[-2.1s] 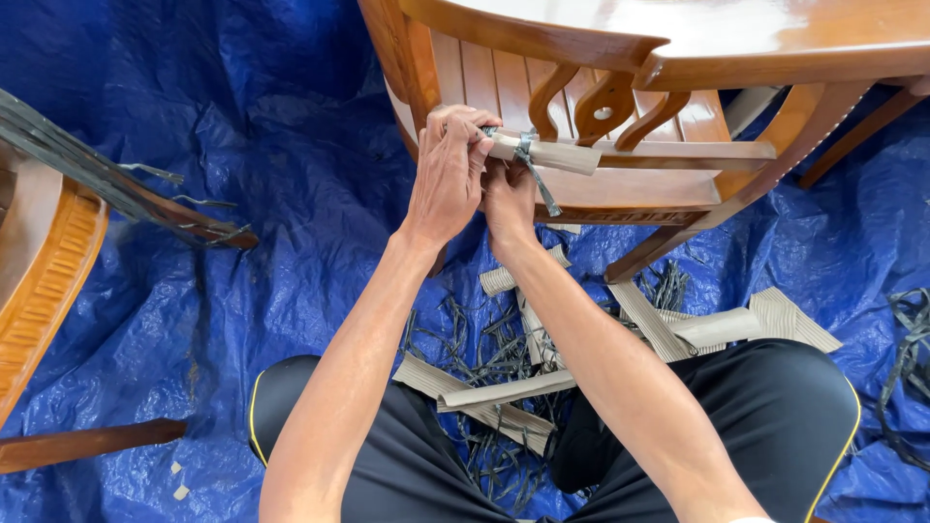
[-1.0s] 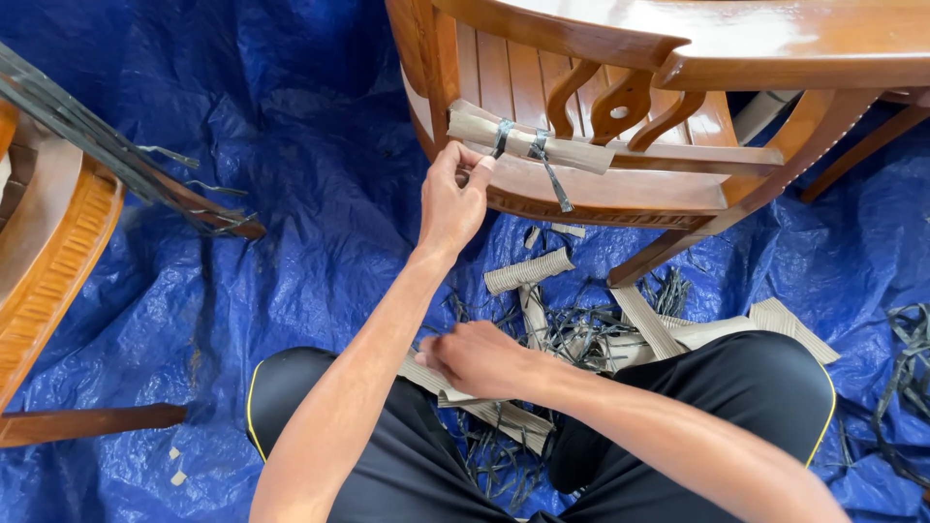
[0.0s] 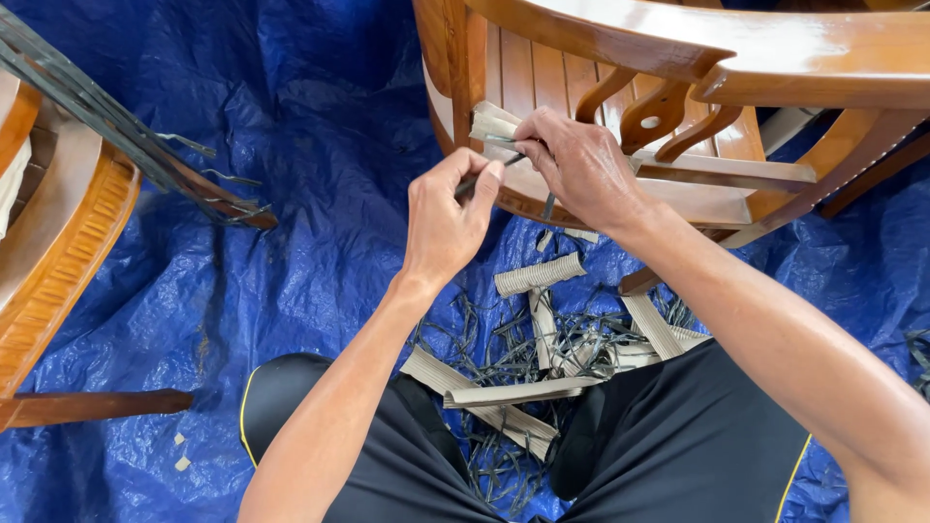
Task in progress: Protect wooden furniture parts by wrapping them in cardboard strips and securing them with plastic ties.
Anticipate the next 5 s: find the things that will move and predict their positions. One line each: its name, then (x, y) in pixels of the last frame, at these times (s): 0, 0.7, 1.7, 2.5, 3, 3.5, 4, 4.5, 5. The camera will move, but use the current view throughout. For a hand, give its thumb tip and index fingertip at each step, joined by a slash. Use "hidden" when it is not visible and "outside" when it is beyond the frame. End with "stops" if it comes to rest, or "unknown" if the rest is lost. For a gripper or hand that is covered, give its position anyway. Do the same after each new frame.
dark grey plastic tie: (509, 155) (524, 143) (529, 142) (527, 145) (528, 145) (535, 126) (529, 143) stops
left hand: (498, 166)/(490, 178) (523, 155)/(519, 147) (515, 144)/(520, 155) (514, 163)/(511, 172) stops
right hand: (524, 143)/(523, 130) (523, 146)/(535, 147) (559, 150)/(546, 131) (545, 135)/(561, 101) (535, 146)/(538, 135) (531, 135)/(542, 131) (557, 230)/(566, 228) (541, 158)/(550, 146) (545, 134)/(541, 135)

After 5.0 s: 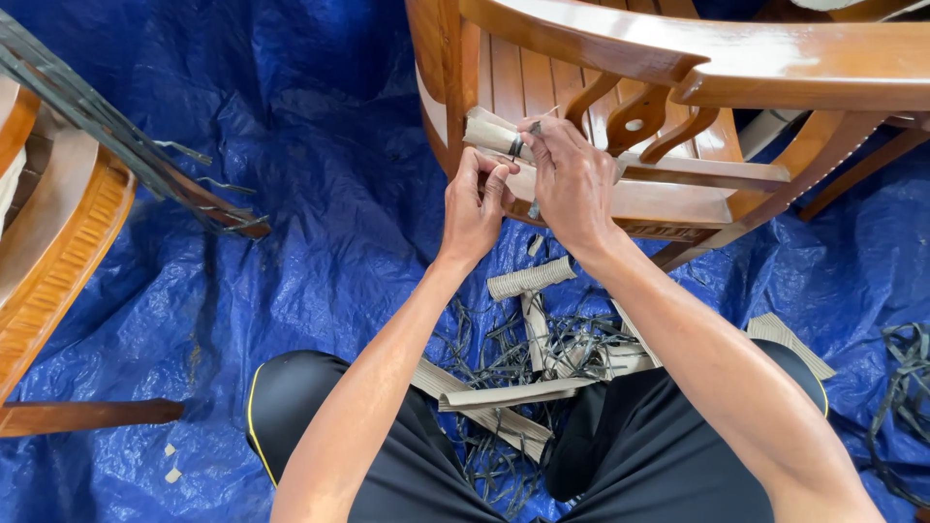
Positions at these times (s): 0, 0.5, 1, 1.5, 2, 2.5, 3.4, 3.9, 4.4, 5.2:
dark grey plastic tie: (516, 147) (510, 135) (517, 139) (516, 159) (520, 140) (518, 159) (521, 152) (521, 145) (522, 150) (549, 153)
left hand: (504, 165)/(501, 174) (510, 158)/(505, 160) (517, 148)/(510, 134) (493, 189)/(488, 180) (511, 155)/(515, 141) (516, 150)/(510, 139) (516, 142)/(514, 133) (508, 129)/(502, 127) (496, 132)/(494, 126) (469, 331)/(470, 320)
right hand: (532, 134)/(528, 134) (518, 143)/(526, 140) (527, 146)/(524, 141) (518, 140)/(531, 146) (519, 146)/(528, 145) (528, 156)/(527, 142) (528, 140)/(538, 141) (534, 173)/(547, 172) (553, 271)/(567, 263) (593, 288)/(599, 279)

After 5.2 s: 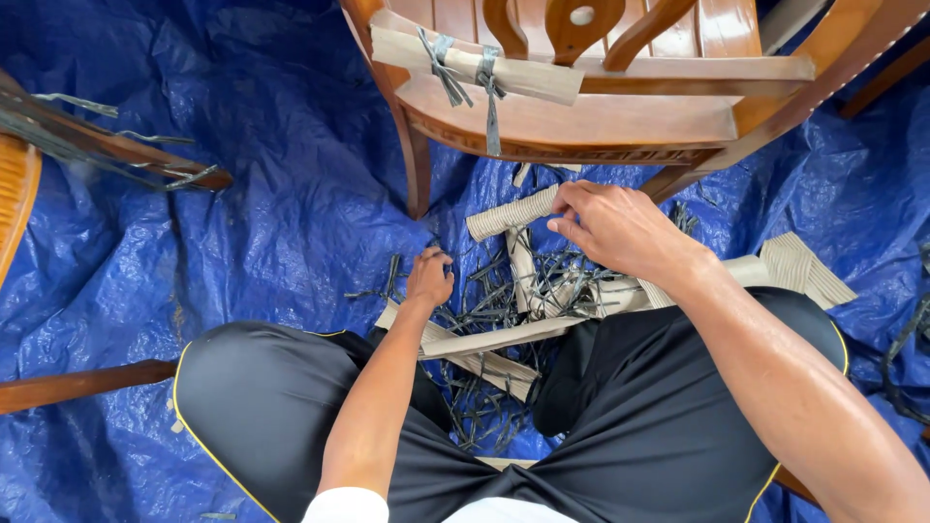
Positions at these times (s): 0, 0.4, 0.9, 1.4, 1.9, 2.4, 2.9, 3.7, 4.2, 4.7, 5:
dark grey plastic tie: hidden hidden (443, 254) (521, 214) (514, 166) (523, 188) (548, 119) (572, 112) (563, 53) (558, 41) (556, 42)
left hand: (451, 274)/(452, 262) (443, 271)/(452, 260) (451, 276)/(452, 264) (524, 237)/(532, 233) (488, 168)/(498, 162) (515, 188)/(524, 184) (464, 143)/(465, 141) (556, 74)/outside (551, 47)/(543, 44) (553, 21)/(538, 25) (553, 45)/(540, 40)
right hand: (554, 225)/(565, 212) (555, 228)/(567, 218) (547, 225)/(559, 217) (549, 210)/(533, 184) (546, 184)/(532, 177) (533, 187)/(526, 197) (625, 116)/(607, 139) (582, 86)/(581, 77) (575, 68)/(567, 55) (546, 71)/(545, 84) (546, 71)/(544, 97)

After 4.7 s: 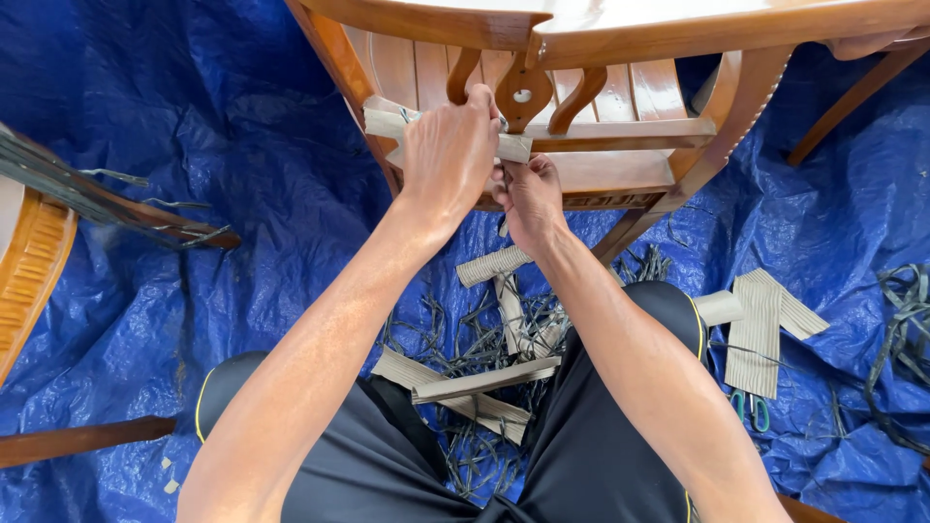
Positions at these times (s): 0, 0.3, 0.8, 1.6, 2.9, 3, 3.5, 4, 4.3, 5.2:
dark grey plastic tie: (503, 128) (497, 130) (481, 139) (493, 144) (496, 143) (498, 151) (509, 148) (506, 147) (495, 149) (488, 151)
left hand: (492, 116)/(482, 118) (486, 134)/(477, 131) (472, 160)/(457, 160) (491, 192)/(479, 187) (502, 203)/(487, 202) (503, 201)/(488, 200) (503, 194)/(503, 176) (498, 196)/(491, 185) (481, 198)/(474, 190) (480, 205)/(469, 200)
right hand: (500, 148)/(500, 158) (498, 149)/(498, 168) (489, 172)/(484, 180) (500, 102)/(489, 106) (497, 91)/(492, 68) (515, 92)/(511, 68) (526, 168)/(529, 146) (507, 172)/(500, 172) (503, 175)/(498, 195) (499, 187)/(507, 186)

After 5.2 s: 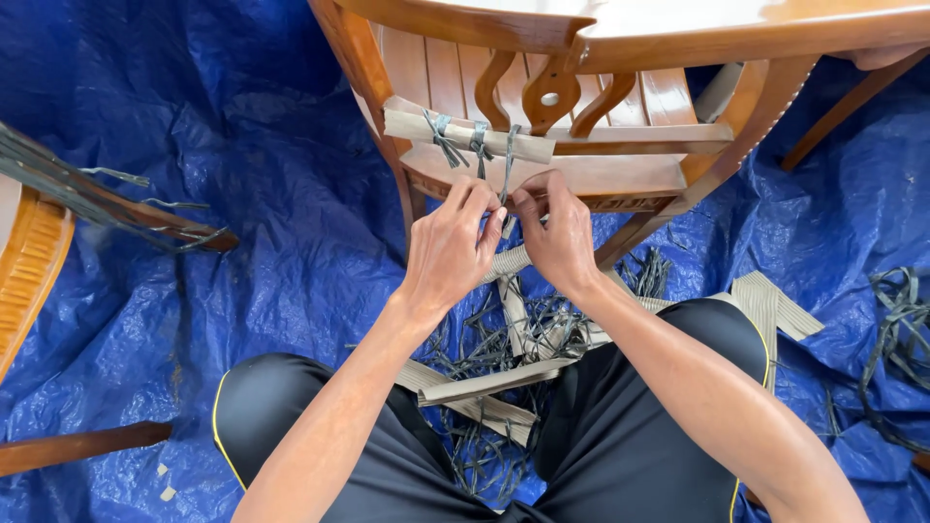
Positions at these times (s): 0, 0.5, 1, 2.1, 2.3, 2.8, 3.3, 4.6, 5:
dark grey plastic tie: (510, 157) (506, 155) (508, 163) (516, 147) (517, 149) (525, 175) (516, 157) stops
left hand: (504, 212)/(492, 206) (504, 202)/(492, 202) (494, 175)/(492, 161) (505, 190)/(521, 121) (503, 193)/(520, 122) (495, 197)/(516, 124) (499, 190)/(493, 187) (491, 194)/(496, 189) (506, 195)/(500, 193)
right hand: (518, 193)/(526, 192) (510, 170)/(499, 159) (519, 190)/(516, 195) (545, 193)/(538, 199) (545, 184)/(550, 149) (528, 172)/(514, 166) (510, 207)/(507, 222) (540, 153)/(522, 142) (531, 154)/(519, 150)

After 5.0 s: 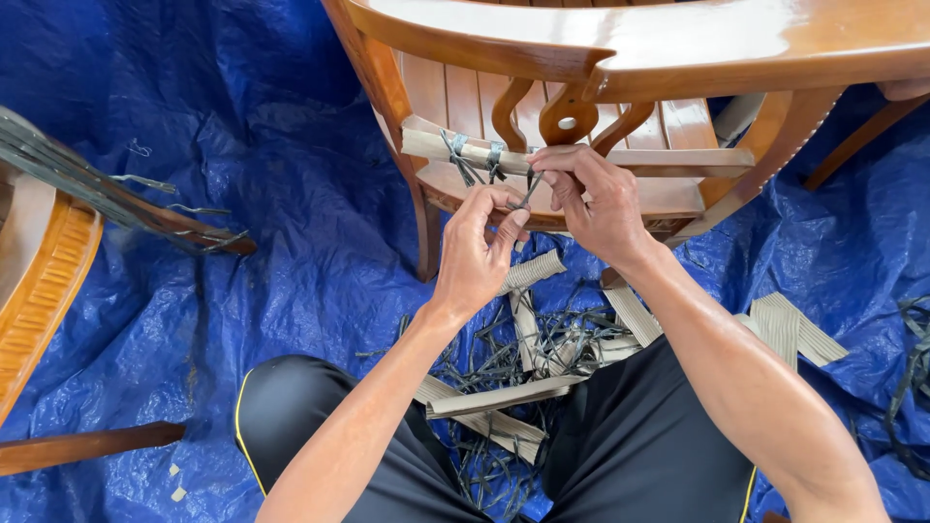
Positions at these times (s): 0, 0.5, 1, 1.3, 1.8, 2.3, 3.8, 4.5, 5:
dark grey plastic tie: (530, 177) (533, 163) (535, 165) (536, 168) (537, 165) (526, 160) (536, 158) (531, 161) (530, 164)
left hand: (525, 212)/(519, 209) (527, 205)/(522, 202) (519, 172)/(526, 157) (527, 192)/(530, 141) (524, 177)/(533, 158) (506, 208)/(502, 205) (521, 217)/(518, 210) (515, 221)/(518, 209) (518, 213)/(516, 211)
right hand: (551, 172)/(539, 167) (543, 172)/(541, 161) (539, 182)/(539, 176) (547, 185)/(539, 177) (547, 180)/(543, 173) (558, 153)/(563, 146) (532, 221)/(558, 210) (535, 168)/(542, 161) (540, 167)/(540, 163)

